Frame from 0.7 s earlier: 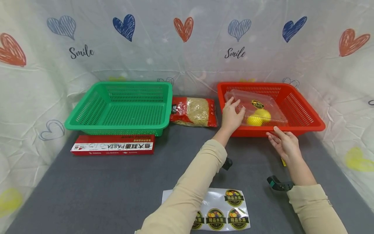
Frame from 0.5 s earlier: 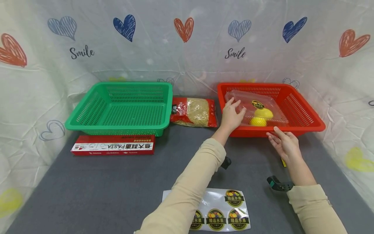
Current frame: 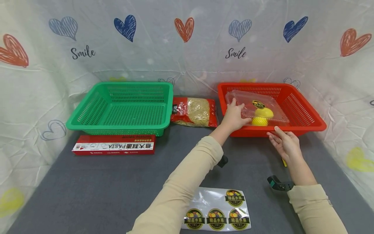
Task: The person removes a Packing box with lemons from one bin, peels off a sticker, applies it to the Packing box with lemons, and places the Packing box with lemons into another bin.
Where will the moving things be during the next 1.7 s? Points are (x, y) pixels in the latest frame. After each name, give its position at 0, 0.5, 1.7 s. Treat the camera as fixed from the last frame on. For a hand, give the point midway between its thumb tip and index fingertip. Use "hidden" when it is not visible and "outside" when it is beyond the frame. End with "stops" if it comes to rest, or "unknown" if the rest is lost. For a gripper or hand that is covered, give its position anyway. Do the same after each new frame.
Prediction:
left hand: (247, 111) (243, 120) (242, 123)

